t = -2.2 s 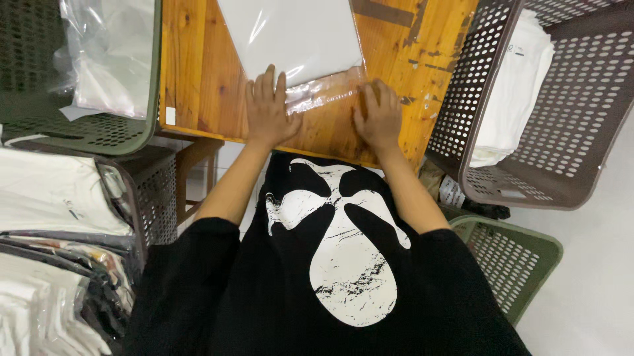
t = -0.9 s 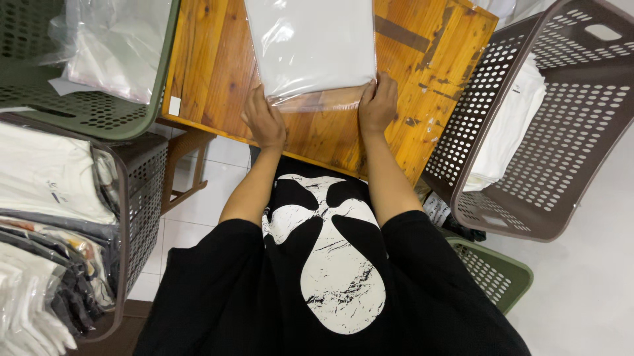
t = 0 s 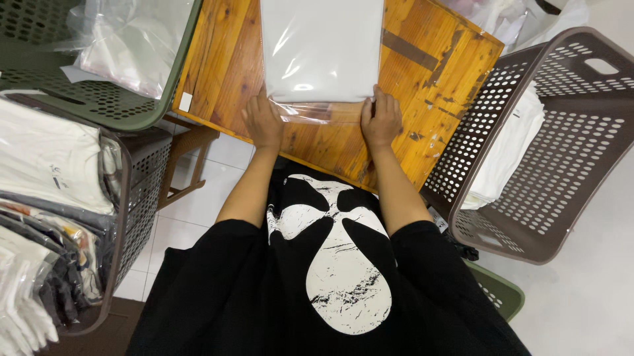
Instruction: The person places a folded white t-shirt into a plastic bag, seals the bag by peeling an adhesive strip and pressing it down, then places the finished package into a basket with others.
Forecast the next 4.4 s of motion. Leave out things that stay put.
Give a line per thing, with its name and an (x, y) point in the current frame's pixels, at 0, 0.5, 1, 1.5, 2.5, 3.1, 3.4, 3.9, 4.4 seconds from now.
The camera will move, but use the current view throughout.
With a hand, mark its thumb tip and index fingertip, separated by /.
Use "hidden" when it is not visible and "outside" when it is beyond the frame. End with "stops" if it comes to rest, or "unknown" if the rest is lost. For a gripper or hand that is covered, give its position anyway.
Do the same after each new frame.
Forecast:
left hand: (269, 99)/(263, 88) (273, 123)/(259, 94) (306, 93)/(306, 64) (305, 91)/(305, 62) (305, 142)/(304, 119) (307, 151)/(297, 121) (311, 150)/(299, 121) (309, 147)/(305, 115) (306, 147)/(305, 122)
right hand: (369, 98)/(374, 88) (352, 133)/(382, 92) (316, 100)/(329, 65) (315, 98)/(328, 63) (320, 146)/(323, 123) (320, 149)/(329, 124) (317, 147)/(330, 124) (313, 154)/(311, 129) (295, 131)/(299, 105)

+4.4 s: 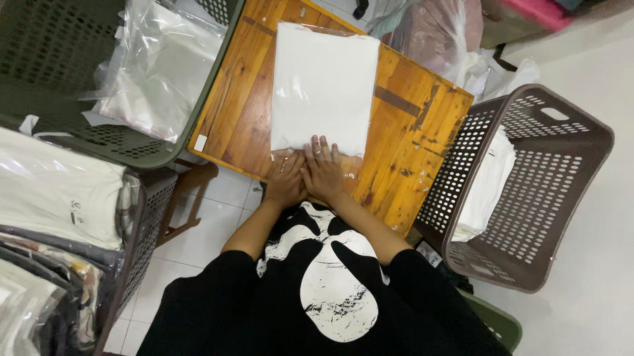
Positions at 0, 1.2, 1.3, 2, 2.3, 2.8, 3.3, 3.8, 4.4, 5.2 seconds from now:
folded white t-shirt in clear plastic bag: (324, 94) (322, 92) (323, 91) (322, 97) (325, 101) (326, 101) (327, 103) (325, 103) (324, 113) (309, 115)
left hand: (308, 183)/(308, 161) (312, 184)/(306, 160) (312, 183)/(306, 160) (305, 187)/(296, 167) (287, 174)/(284, 149) (279, 155)/(268, 142) (274, 148)/(266, 141) (269, 147)/(267, 141) (271, 175)/(275, 158) (250, 165)/(239, 129)
right hand: (299, 169)/(303, 147) (305, 147)/(301, 124) (305, 146)/(301, 124) (338, 180)/(343, 171) (352, 170)/(358, 149) (358, 164)/(371, 153) (357, 165)/(364, 157) (362, 161)/(365, 151) (351, 189)/(348, 172) (251, 181)/(249, 164)

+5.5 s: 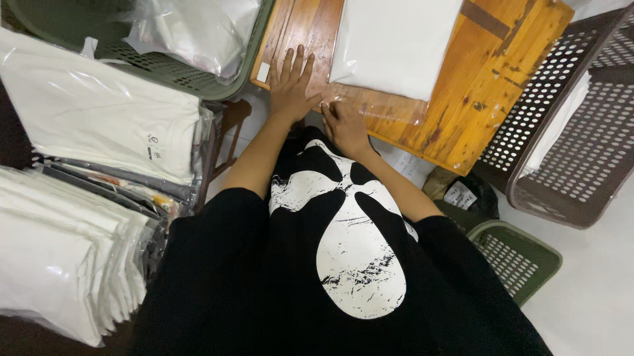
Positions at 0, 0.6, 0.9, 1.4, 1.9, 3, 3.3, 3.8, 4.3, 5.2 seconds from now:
thin clear adhesive backing strip: hidden hidden hidden hidden hidden hidden hidden hidden (367, 105) (354, 110)
right hand: (325, 118)/(324, 104) (322, 119)/(323, 100) (322, 120)/(322, 100) (319, 120)/(318, 104) (318, 102)/(319, 102) (317, 102)/(322, 103) (317, 104)/(319, 101) (317, 102)/(319, 102) (316, 100)/(320, 101) (365, 121)/(360, 115)

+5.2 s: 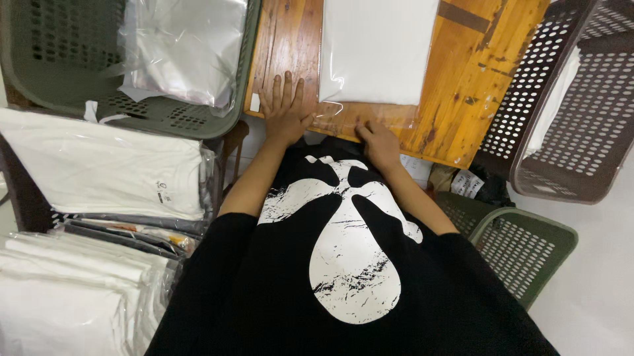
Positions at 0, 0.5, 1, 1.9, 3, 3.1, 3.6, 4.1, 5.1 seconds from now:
folded white t-shirt in clear plastic bag: (375, 51) (380, 54) (384, 55) (377, 54) (384, 50) (385, 48) (384, 46) (383, 42) (383, 38)
thin clear adhesive backing strip: (352, 127) (432, 152) (473, 188) hidden hidden hidden hidden hidden hidden
left hand: (315, 115)/(301, 81) (320, 116)/(305, 81) (324, 120)/(309, 83) (312, 116)/(310, 108) (321, 119)/(323, 107) (323, 123)/(323, 107) (318, 104)/(315, 99) (316, 98)/(314, 95) (317, 95)/(313, 91)
right hand: (363, 135)/(358, 131) (443, 162)/(437, 156) (473, 199)/(473, 200) (421, 117)/(420, 117) (425, 120)/(420, 116) (427, 122)/(420, 115) (419, 116)/(422, 110) (427, 100)/(429, 99) (429, 93)/(428, 91)

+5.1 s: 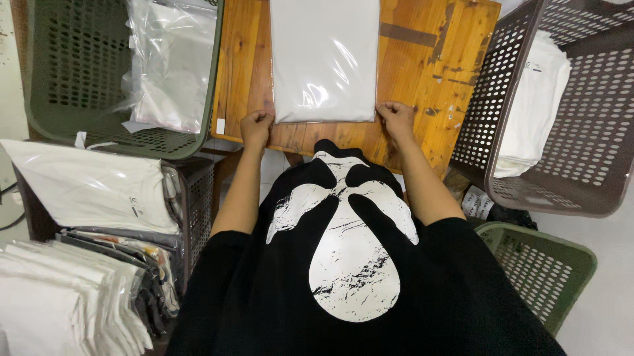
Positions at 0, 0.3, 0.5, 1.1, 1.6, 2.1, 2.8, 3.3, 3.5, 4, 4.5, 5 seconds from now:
folded white t-shirt in clear plastic bag: (325, 59) (326, 60) (324, 57) (326, 64) (324, 57) (326, 86) (331, 93) stops
left hand: (272, 114)/(270, 112) (271, 113)/(271, 114) (273, 112)/(268, 108) (310, 84)/(297, 60) (305, 81)/(289, 57) (314, 120)/(294, 94) (318, 114)/(308, 87) (319, 114)/(310, 83) (319, 117)/(310, 85) (322, 100)/(308, 68) (332, 85)/(321, 54) (333, 85)/(322, 50)
right hand: (377, 105)/(378, 104) (379, 107)/(378, 106) (384, 103)/(388, 95) (347, 86)/(358, 61) (345, 82)/(357, 55) (346, 119)/(357, 95) (336, 114)/(346, 88) (335, 113)/(344, 84) (336, 114)/(344, 84) (348, 97)/(366, 64) (328, 88)/(336, 56) (331, 88)/(336, 57)

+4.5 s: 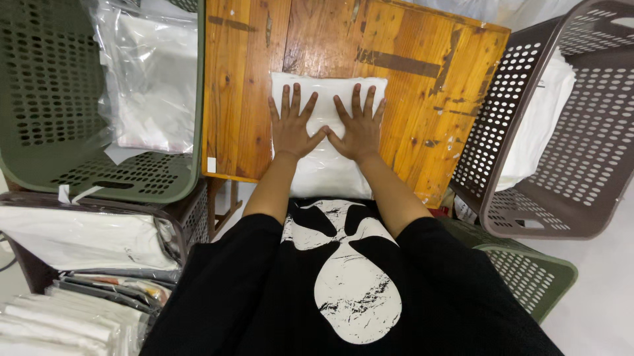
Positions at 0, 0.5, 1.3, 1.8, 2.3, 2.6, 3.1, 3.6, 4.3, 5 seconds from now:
folded white t-shirt in clear plastic bag: (329, 135) (328, 135) (329, 148) (326, 139) (354, 112) (341, 141) (343, 134) (343, 135) (339, 132) (261, 169)
left hand: (328, 127)/(317, 93) (330, 129)/(317, 91) (330, 140)/(313, 100) (285, 112)/(276, 82) (282, 99)/(275, 90) (261, 126)/(257, 113) (310, 164)/(305, 141) (296, 155)/(279, 132) (282, 139)/(279, 134) (228, 199)/(222, 191)
right hand: (325, 129)/(333, 96) (328, 131)/(333, 97) (342, 199)/(343, 174) (372, 168)/(406, 151) (421, 156)/(436, 152) (393, 200)/(391, 197) (354, 176)/(371, 149) (373, 166)/(386, 144) (393, 135)/(395, 131) (307, 147)/(304, 137)

